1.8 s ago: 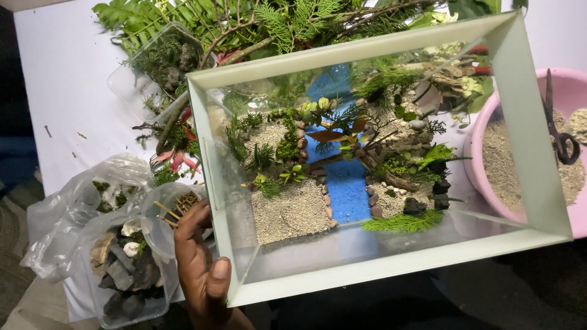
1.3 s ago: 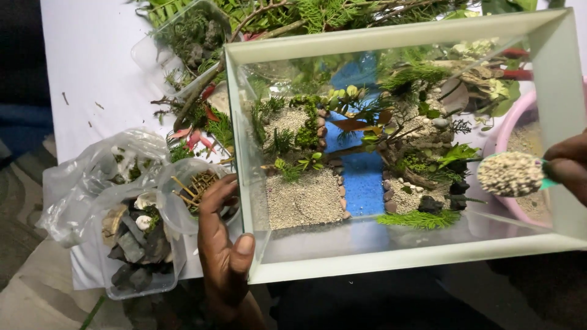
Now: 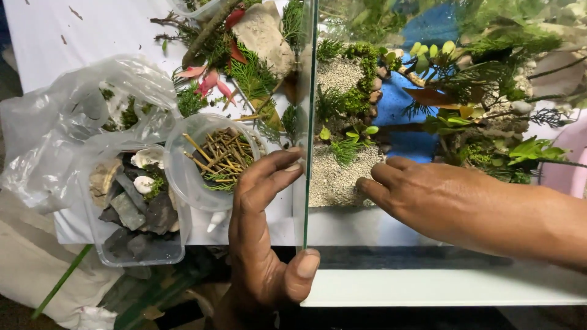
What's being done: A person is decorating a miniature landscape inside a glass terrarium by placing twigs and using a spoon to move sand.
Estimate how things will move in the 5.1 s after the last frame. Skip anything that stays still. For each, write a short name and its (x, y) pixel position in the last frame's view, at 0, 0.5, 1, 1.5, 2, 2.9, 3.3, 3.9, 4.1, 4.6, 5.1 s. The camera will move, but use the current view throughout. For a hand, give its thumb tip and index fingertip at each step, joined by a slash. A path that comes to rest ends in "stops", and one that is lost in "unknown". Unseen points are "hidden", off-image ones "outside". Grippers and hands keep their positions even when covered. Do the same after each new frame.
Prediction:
green plastic spoon: hidden (356, 175) (350, 201) (353, 200) (351, 176) (355, 186) (361, 177) (363, 193) (360, 193) (351, 194) (341, 165)
right hand: (399, 202)/(371, 195) (415, 193)/(383, 197) (414, 206)/(381, 210) (426, 194)/(373, 202) (411, 188)/(368, 175) (422, 181)/(365, 182) (431, 171)/(373, 167) (426, 192)/(370, 192) (414, 190)/(380, 193) (414, 187)/(375, 194) (406, 178)/(370, 179)

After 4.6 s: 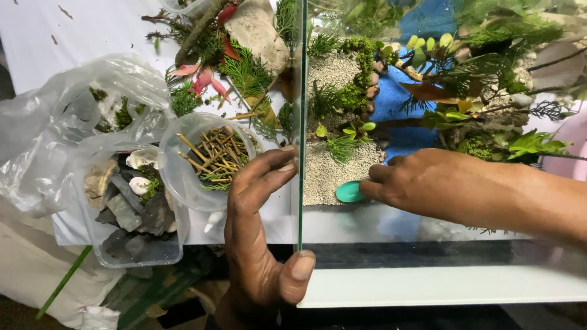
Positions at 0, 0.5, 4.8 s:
green plastic spoon: (350, 192) (339, 162) hidden
left hand: (304, 259)/(287, 169) (302, 261)/(286, 169) (297, 257)/(269, 176)
right hand: (413, 184)/(374, 191) (405, 175)/(369, 176) unknown

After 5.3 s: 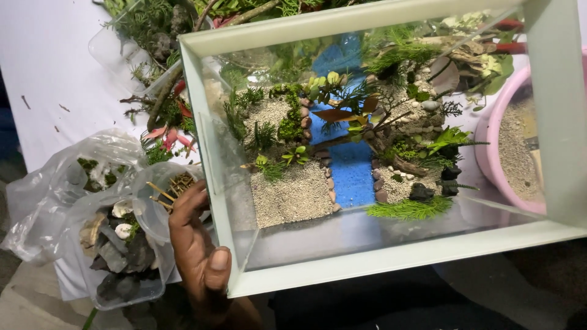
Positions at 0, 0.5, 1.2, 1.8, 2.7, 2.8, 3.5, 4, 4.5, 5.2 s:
green plastic spoon: hidden (432, 179) (292, 217) (285, 201) (287, 213) (282, 198) (293, 212) (283, 191) (296, 205) (287, 201)
left hand: (221, 256)/(205, 193) (216, 254)/(209, 190) (197, 251)/(202, 189) (198, 249)/(202, 188) stops

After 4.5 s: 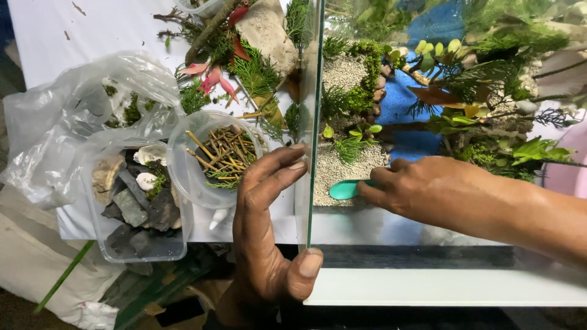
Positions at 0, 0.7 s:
right hand: (404, 189)/(368, 189) (408, 196)/(351, 182)

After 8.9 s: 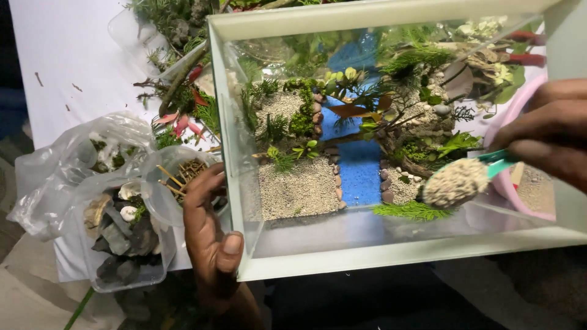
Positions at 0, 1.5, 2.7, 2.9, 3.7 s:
green plastic spoon: (465, 179) (271, 201) (292, 200) (283, 208) (275, 182)
left hand: (235, 237)/(220, 177) (209, 231)/(214, 173) (209, 228)/(213, 171) (211, 229)/(215, 172) (214, 231)/(217, 173)
right hand: (504, 145)/(485, 142) (292, 195)/(304, 204) (343, 192)/(304, 197) (337, 196)/(306, 208) (325, 187)/(306, 195)

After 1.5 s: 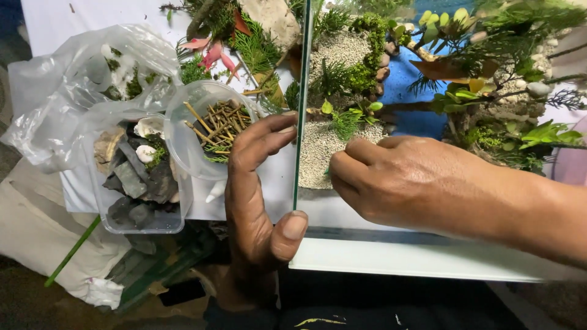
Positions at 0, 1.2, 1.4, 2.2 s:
green plastic spoon: (328, 171) (340, 171) (327, 177) (325, 147)
right hand: (356, 170)/(368, 183) (405, 173)/(354, 169) (395, 175)/(355, 182) (384, 163)/(361, 168)

